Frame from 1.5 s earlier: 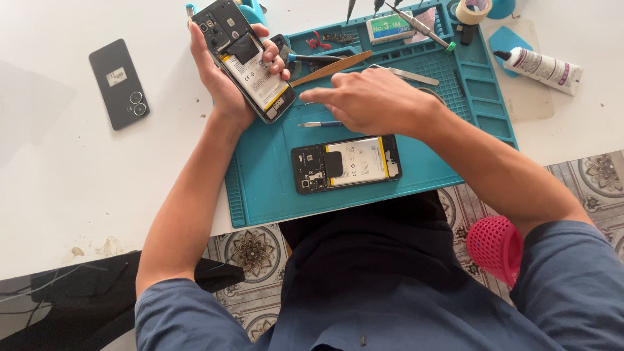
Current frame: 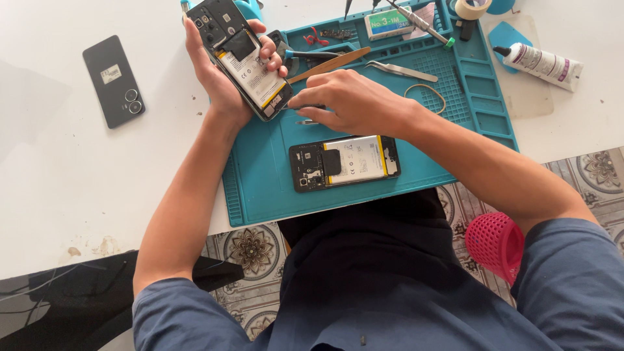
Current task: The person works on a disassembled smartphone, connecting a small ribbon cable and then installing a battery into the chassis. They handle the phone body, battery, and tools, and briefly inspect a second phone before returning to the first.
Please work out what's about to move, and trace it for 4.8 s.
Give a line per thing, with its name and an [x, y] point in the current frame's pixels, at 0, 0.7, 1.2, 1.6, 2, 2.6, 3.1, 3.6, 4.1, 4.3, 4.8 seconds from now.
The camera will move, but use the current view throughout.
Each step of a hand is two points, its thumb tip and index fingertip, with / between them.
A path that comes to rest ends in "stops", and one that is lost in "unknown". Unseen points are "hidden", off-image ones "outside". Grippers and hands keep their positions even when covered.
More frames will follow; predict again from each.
small dark-handled screwdriver: [304, 105] [304, 108] [309, 102] [305, 105] [304, 106] [305, 107] [306, 108] [305, 108] [312, 101] [315, 99] [320, 73]
left hand: [175, 21]/[259, 24] [174, 28]/[257, 29] [175, 30]/[256, 32] [173, 28]/[255, 31] [172, 27]/[258, 31] [173, 25]/[257, 28] [183, 19]/[265, 23] [181, 20]/[261, 26] [174, 25]/[255, 32] [174, 25]/[254, 32] [180, 20]/[247, 0]
right hand: [301, 118]/[291, 105] [300, 122]/[287, 96] [298, 115]/[294, 100] [292, 114]/[310, 105] [292, 116]/[312, 106] [291, 115]/[309, 103] [306, 124]/[288, 90] [304, 128]/[283, 91] [315, 112]/[308, 97] [316, 111]/[308, 95] [321, 84]/[321, 70]

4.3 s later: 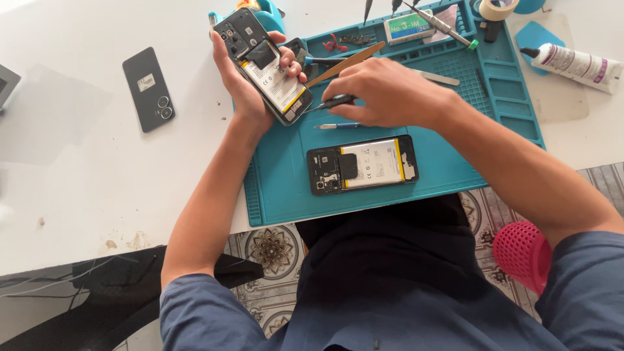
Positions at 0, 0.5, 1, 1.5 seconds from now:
opened smartphone with exposed battery: [262, 66] [266, 66] [241, 94] [257, 171]
small dark-handled screwdriver: [336, 101] [342, 76] [346, 67] [377, 152]
left hand: [206, 34]/[279, 39] [211, 30]/[272, 9] [237, 49]/[245, 49] [260, 149]/[231, 113]
right hand: [336, 113]/[329, 98] [342, 87]/[342, 73] [347, 71]/[359, 68] [364, 184]/[364, 131]

